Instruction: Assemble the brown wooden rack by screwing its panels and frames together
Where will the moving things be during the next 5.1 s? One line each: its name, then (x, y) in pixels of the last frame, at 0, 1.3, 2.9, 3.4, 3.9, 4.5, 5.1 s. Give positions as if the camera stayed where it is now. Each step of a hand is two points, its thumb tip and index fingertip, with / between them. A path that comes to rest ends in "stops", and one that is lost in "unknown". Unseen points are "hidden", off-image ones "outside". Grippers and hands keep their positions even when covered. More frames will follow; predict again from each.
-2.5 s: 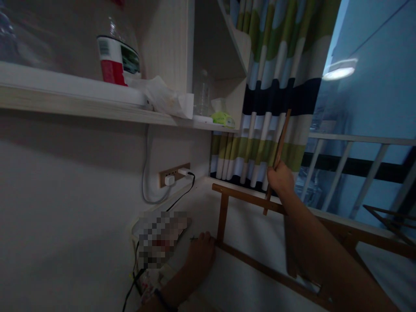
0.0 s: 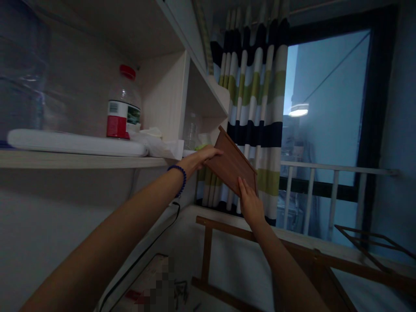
brown wooden shelf panel: (232, 165) (249, 192) (236, 237) (228, 237) (223, 236) (218, 237) (203, 245)
brown wooden rack side frame: (276, 277) (276, 277) (276, 277) (276, 277) (276, 277) (269, 272) (262, 270)
left hand: (225, 154)/(225, 157) (232, 205)/(238, 199) (238, 225)/(239, 222) (236, 233)/(231, 235) (216, 213)/(215, 216) (201, 216)/(207, 221) (202, 219)/(209, 219)
right hand: (244, 197)/(240, 179) (253, 185)/(269, 177) (236, 201)/(237, 193) (226, 205)/(228, 199) (223, 215)/(226, 211) (216, 223)/(214, 220) (208, 222)/(208, 222)

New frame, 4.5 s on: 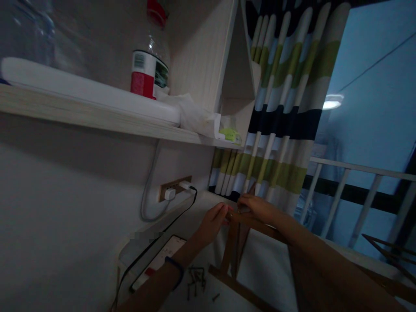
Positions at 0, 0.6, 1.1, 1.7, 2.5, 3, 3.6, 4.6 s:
brown wooden shelf panel: (244, 231) (228, 238) (227, 237) (226, 239) (229, 238) (229, 237) (231, 232) (237, 197)
brown wooden rack side frame: (299, 277) (287, 273) (287, 269) (285, 268) (289, 272) stops
left hand: (228, 207)/(233, 213) (228, 210)/(235, 211) (230, 210)/(237, 209) (230, 210)/(236, 211) (216, 270)/(215, 253) (213, 304)/(216, 303) (227, 254)/(226, 254) (231, 215)/(231, 218)
right hand: (241, 215)/(238, 212) (233, 214)/(232, 213) (236, 215)/(234, 212) (237, 218)/(234, 213) (237, 219)/(233, 214) (237, 216)/(233, 214) (238, 216)/(233, 214) (238, 217)/(230, 210)

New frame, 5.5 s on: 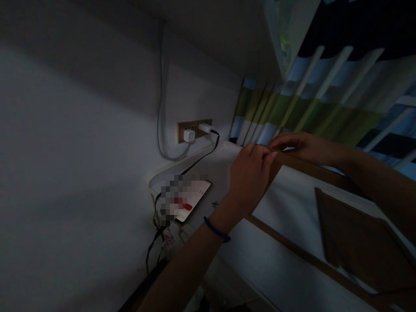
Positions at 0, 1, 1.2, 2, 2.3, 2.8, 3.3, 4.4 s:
brown wooden shelf panel: hidden (255, 189) (255, 188) (256, 189) (259, 182) (264, 172) stops
brown wooden rack side frame: (323, 221) (339, 220) (342, 223) (344, 222) (339, 222) (336, 221) (335, 222) (333, 224)
left hand: (274, 154)/(270, 159) (275, 153)/(280, 150) (274, 153)/(278, 149) (272, 160)/(274, 141) (277, 178)/(264, 154) (267, 184)/(264, 170) (263, 187)/(263, 174) (262, 189)/(261, 176)
right hand: (276, 159)/(269, 153) (278, 157)/(270, 154) (279, 155)/(269, 154) (275, 144)/(277, 156) (273, 144)/(277, 155) (272, 144)/(277, 155) (273, 143)/(273, 156) (266, 158)/(265, 160)

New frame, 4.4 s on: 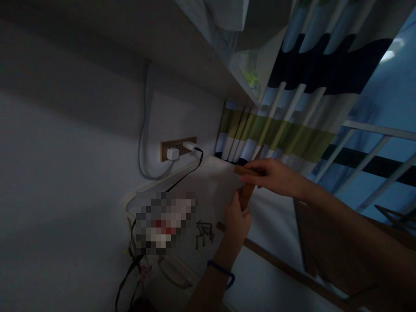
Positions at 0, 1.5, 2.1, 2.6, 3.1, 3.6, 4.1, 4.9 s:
brown wooden shelf panel: (244, 189) hidden hidden (281, 154) (287, 151) (272, 150) (263, 146) (278, 151)
brown wooden rack side frame: (302, 236) (274, 231) (281, 229) (298, 231) (307, 236) (312, 236) (316, 238) (320, 233)
small metal screw: hidden (238, 183) (241, 182) (244, 176) (245, 176) hidden hidden hidden
left hand: (244, 205)/(243, 193) (244, 186)/(241, 176) (249, 177)/(246, 173) (245, 176)/(248, 174) stops
right hand: (241, 178)/(242, 179) (246, 185)/(244, 178) (246, 185)/(243, 177) (252, 169)/(245, 174) (262, 175)/(251, 176) (262, 180)/(249, 178) (255, 176)/(242, 171) (256, 175)/(243, 174)

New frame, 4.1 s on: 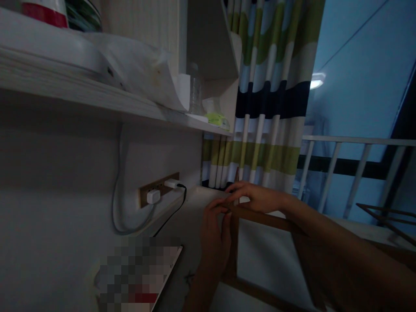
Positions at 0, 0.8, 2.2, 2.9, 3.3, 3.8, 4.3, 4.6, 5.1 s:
brown wooden shelf panel: (237, 178) (252, 179) (251, 179) (254, 180) (254, 181) (227, 228) (225, 221) (226, 218) (227, 217)
brown wooden rack side frame: (301, 269) (305, 259) (312, 255) (321, 267) (325, 272) (303, 261) (260, 260) (247, 260) (241, 260)
left hand: (226, 214)/(228, 211) (225, 214)/(226, 212) (226, 215)/(225, 213) (225, 215)/(225, 211) (224, 216)/(225, 211) (207, 215)/(205, 213) (210, 203)/(214, 197) (210, 207)/(214, 199) (211, 218)/(212, 212)
right hand: (235, 208)/(223, 206) (237, 207)/(225, 208) (240, 203)/(223, 205) (241, 204)/(224, 206) (240, 205)/(226, 209) (240, 206)/(232, 212) (230, 204)/(229, 210) (227, 204)/(227, 209) (227, 204)/(226, 207)

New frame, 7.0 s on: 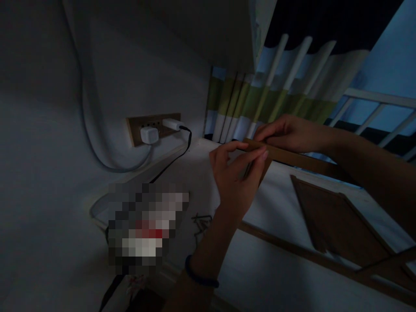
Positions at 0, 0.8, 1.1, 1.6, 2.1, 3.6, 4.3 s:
brown wooden shelf panel: (249, 169) (274, 131) (285, 115) (262, 168) (257, 167) (268, 170) (266, 170)
brown wooden rack side frame: (315, 208) (335, 211) (348, 215) (341, 220) (338, 219) (355, 225) (347, 221)
metal hex key: (202, 218) (202, 218) (202, 218) (202, 218) (202, 218) hidden (205, 181)
left hand: (262, 156)/(263, 151) (266, 155)/(258, 139) (260, 158)/(252, 137) (261, 180)/(245, 158) (250, 187)/(250, 173) (200, 215)/(206, 211) (206, 184)/(208, 175)

